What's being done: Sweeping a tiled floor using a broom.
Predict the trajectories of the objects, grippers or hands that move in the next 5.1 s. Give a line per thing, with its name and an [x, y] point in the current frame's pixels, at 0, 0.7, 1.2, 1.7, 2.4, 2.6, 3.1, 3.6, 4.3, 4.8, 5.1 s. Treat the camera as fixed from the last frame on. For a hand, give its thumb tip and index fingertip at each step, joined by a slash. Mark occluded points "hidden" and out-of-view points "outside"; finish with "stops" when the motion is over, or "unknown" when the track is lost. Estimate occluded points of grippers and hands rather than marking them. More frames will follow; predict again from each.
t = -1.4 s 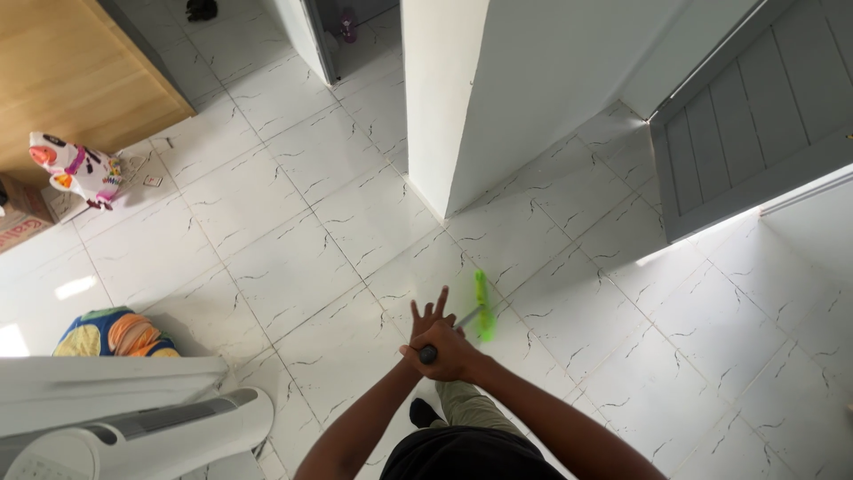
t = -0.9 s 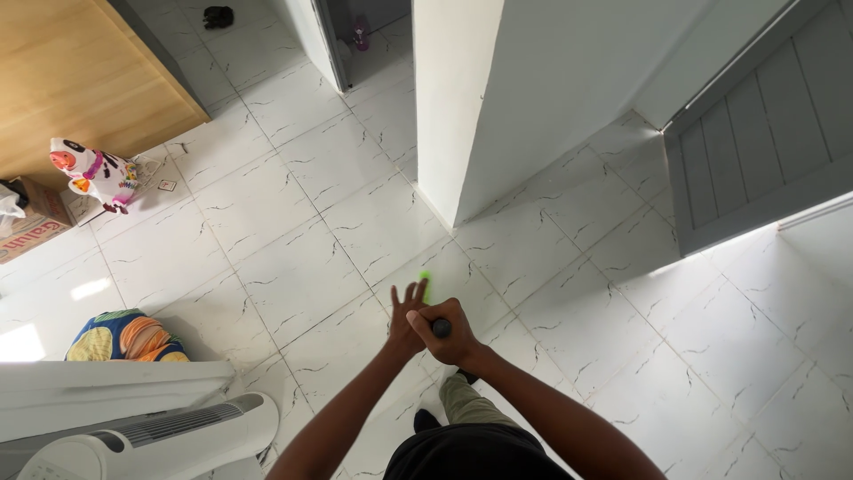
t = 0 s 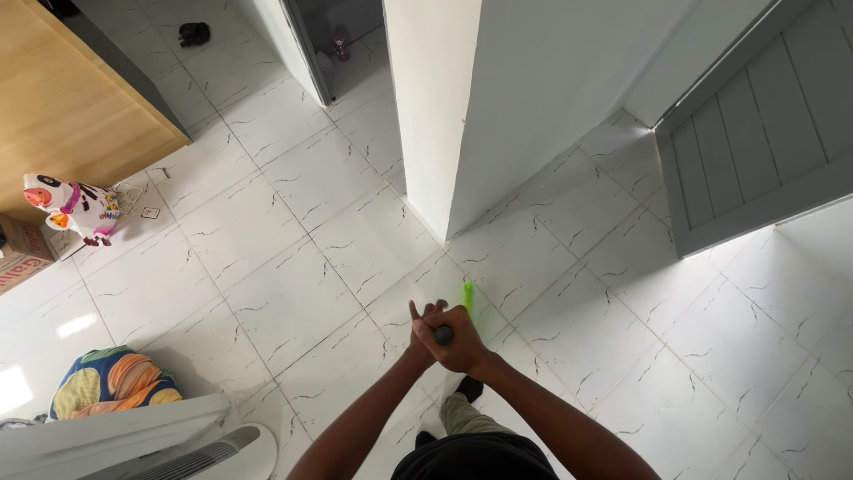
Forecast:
broom with green head and grey handle: [468, 297] [488, 300] [415, 234] [436, 287] [334, 199] [385, 197] [376, 183] [381, 220] [330, 187] [418, 239] [404, 198]
left hand: [454, 335]/[449, 317] [454, 302]/[451, 282] [440, 280]/[431, 276] [443, 271]/[443, 249] [382, 233]/[377, 229] [387, 254]/[394, 232] [371, 242]/[367, 232] [372, 254]/[379, 241] [359, 243]/[354, 239] [400, 268]/[409, 253] [378, 216]/[378, 218]
right hand: [417, 327]/[436, 345] [426, 312]/[440, 327] [432, 257]/[448, 279] [411, 224]/[427, 247] [354, 177]/[356, 200] [350, 187]/[356, 211] [326, 179]/[332, 205] [306, 190]/[307, 212] [323, 188]/[326, 213] [340, 221]/[346, 244] [360, 206]/[370, 231]

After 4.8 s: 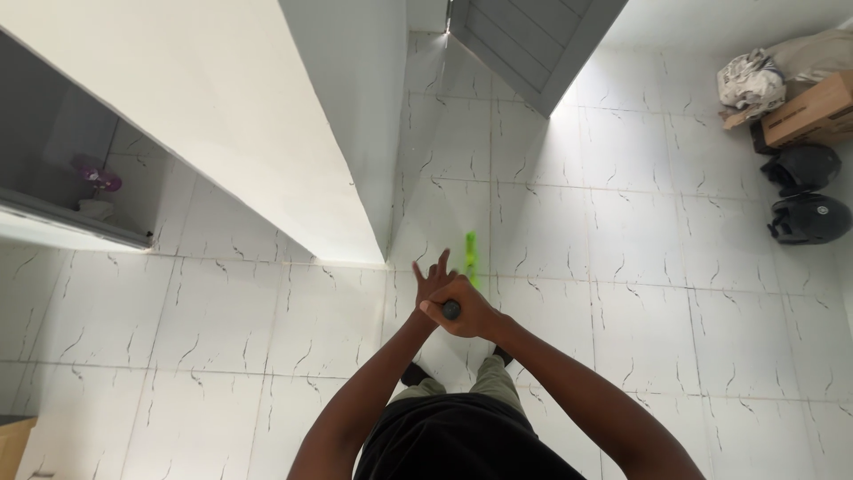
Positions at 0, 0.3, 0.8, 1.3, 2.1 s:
broom with green head and grey handle: [471, 264] [477, 248] [399, 298] [408, 304] [382, 280]
left hand: [459, 295]/[453, 279] [428, 276]/[426, 276] [368, 277]/[371, 292] [372, 287]/[359, 311] [436, 322]/[434, 329]
right hand: [425, 309]/[446, 322] [448, 285]/[474, 297] [394, 287]/[411, 291] [388, 308]/[397, 308] [400, 305]/[403, 302]

